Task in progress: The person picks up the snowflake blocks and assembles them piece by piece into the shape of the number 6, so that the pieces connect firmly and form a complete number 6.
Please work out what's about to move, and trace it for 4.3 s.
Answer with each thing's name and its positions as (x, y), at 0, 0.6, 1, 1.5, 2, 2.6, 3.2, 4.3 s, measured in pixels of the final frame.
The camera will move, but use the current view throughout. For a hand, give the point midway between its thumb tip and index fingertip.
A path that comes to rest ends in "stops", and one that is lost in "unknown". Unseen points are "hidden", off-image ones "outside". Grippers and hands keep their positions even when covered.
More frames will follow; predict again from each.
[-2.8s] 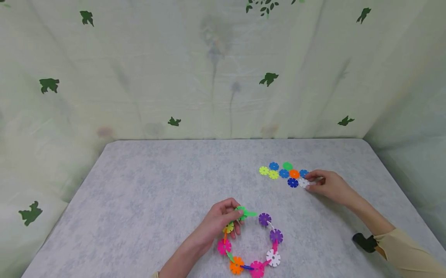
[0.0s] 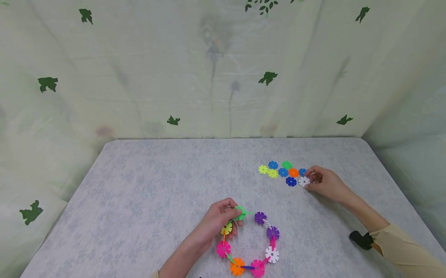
multicolored snowflake block ring assembly: (248, 242) (248, 242) (248, 242) (248, 242) (249, 240) (249, 240) (250, 234) (250, 232)
right hand: (299, 182) (300, 182) (301, 182) (302, 183) (302, 185) (263, 210) (259, 209) (254, 207)

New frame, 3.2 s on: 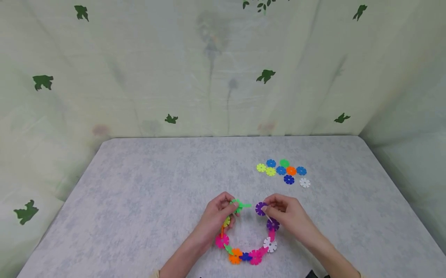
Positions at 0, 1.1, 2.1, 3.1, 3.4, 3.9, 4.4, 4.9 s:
multicolored snowflake block ring assembly: (248, 232) (248, 230) (247, 221) (246, 213) (245, 213) (247, 216) (250, 220) (251, 222)
white snowflake block: (305, 182) (305, 182) (304, 182) (289, 186) (269, 196) (256, 205) (254, 202) (252, 199)
right hand: (257, 208) (252, 205) (297, 181) (282, 184) (265, 193) (250, 203) (247, 198) (245, 194)

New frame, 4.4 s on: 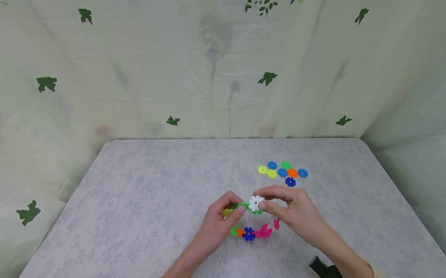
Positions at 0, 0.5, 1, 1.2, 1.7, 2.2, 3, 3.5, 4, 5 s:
multicolored snowflake block ring assembly: (252, 222) (253, 224) (253, 225) (253, 227) (251, 226) (251, 228) (249, 229) (249, 229) (251, 232) (251, 236)
white snowflake block: (256, 204) (254, 200) (253, 202) (254, 200) (247, 195) (247, 196) (244, 198) (244, 198) (249, 203) (251, 209)
dark blue snowflake block: (291, 181) (291, 181) (291, 181) (291, 181) (291, 181) (291, 181) (293, 190) (282, 191) (266, 195) (259, 202)
right hand: (249, 200) (246, 196) (247, 198) (247, 196) (274, 190) (286, 182) (285, 189) (274, 189) (260, 192) (252, 200)

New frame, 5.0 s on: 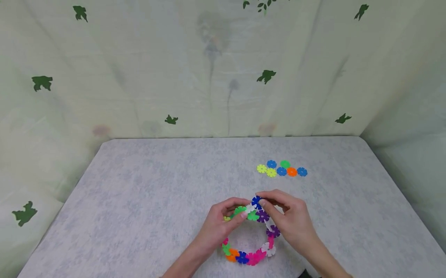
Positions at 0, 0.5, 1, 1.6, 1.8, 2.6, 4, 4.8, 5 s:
multicolored snowflake block ring assembly: (249, 236) (248, 245) (246, 242) (244, 240) (244, 239) (244, 240) (248, 245) stops
white snowflake block: (250, 208) (249, 213) (241, 210) (236, 208) (235, 208) (235, 209) (242, 214) stops
dark blue snowflake block: (257, 202) (252, 206) (244, 201) (240, 198) (239, 198) (239, 199) (247, 204) (248, 209) (245, 206)
light blue snowflake block: (302, 171) (302, 171) (302, 171) (302, 171) (303, 172) (307, 176) (261, 194) (255, 201) (252, 197)
left hand: (244, 206) (244, 207) (237, 202) (232, 200) (232, 199) (231, 200) (238, 204) (241, 209) (238, 205)
right hand: (251, 199) (245, 202) (274, 189) (294, 171) (294, 173) (299, 175) (258, 192) (250, 198) (250, 194)

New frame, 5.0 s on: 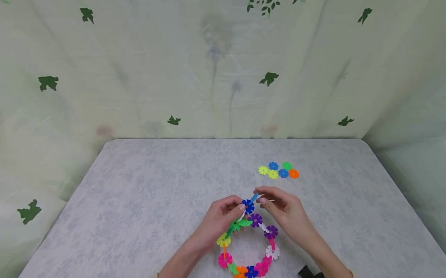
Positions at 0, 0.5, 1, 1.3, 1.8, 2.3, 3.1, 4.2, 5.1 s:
multicolored snowflake block ring assembly: (248, 247) (245, 241) (244, 240) (243, 239) (243, 239) (245, 241) (247, 248) stops
white snowflake block: (242, 216) (237, 212) (234, 211) (232, 210) (233, 210) (236, 212) (241, 220) (241, 218) (234, 219)
dark blue snowflake block: (247, 207) (243, 202) (239, 201) (238, 200) (238, 200) (241, 202) (247, 210) (248, 209) (237, 210)
light blue snowflake block: (254, 198) (249, 193) (245, 191) (242, 189) (242, 190) (245, 191) (253, 200) (253, 202) (243, 200)
orange snowflake block: (293, 174) (293, 174) (294, 174) (294, 176) (293, 183) (276, 187) (262, 192) (259, 193) (247, 192)
left hand: (240, 206) (236, 202) (233, 200) (232, 199) (232, 199) (234, 201) (241, 209) (242, 206) (241, 194)
right hand: (252, 195) (277, 183) (287, 174) (287, 176) (287, 181) (271, 184) (258, 189) (253, 191) (246, 191)

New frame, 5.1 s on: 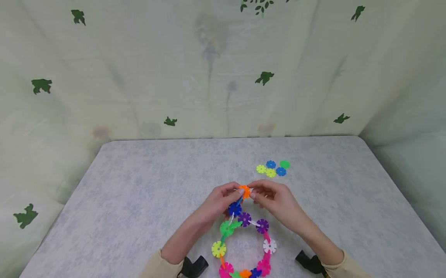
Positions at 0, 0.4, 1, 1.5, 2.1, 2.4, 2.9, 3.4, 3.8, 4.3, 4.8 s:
white snowflake block: (231, 219) (232, 215) (231, 211) (231, 212) (232, 212) (234, 209) (235, 211) stops
dark blue snowflake block: (235, 209) (234, 205) (234, 201) (235, 202) (235, 202) (237, 200) (237, 202) stops
light blue snowflake block: (240, 200) (239, 197) (239, 193) (240, 194) (240, 194) (242, 191) (242, 193) (240, 196) stops
green snowflake block: (284, 164) (284, 164) (284, 164) (284, 167) (283, 169) (271, 176) (257, 183) (253, 186) stops
right hand: (243, 190) (268, 184) (283, 163) (279, 166) (276, 167) (265, 174) (254, 183) (249, 187) (256, 182) (273, 173) (274, 176)

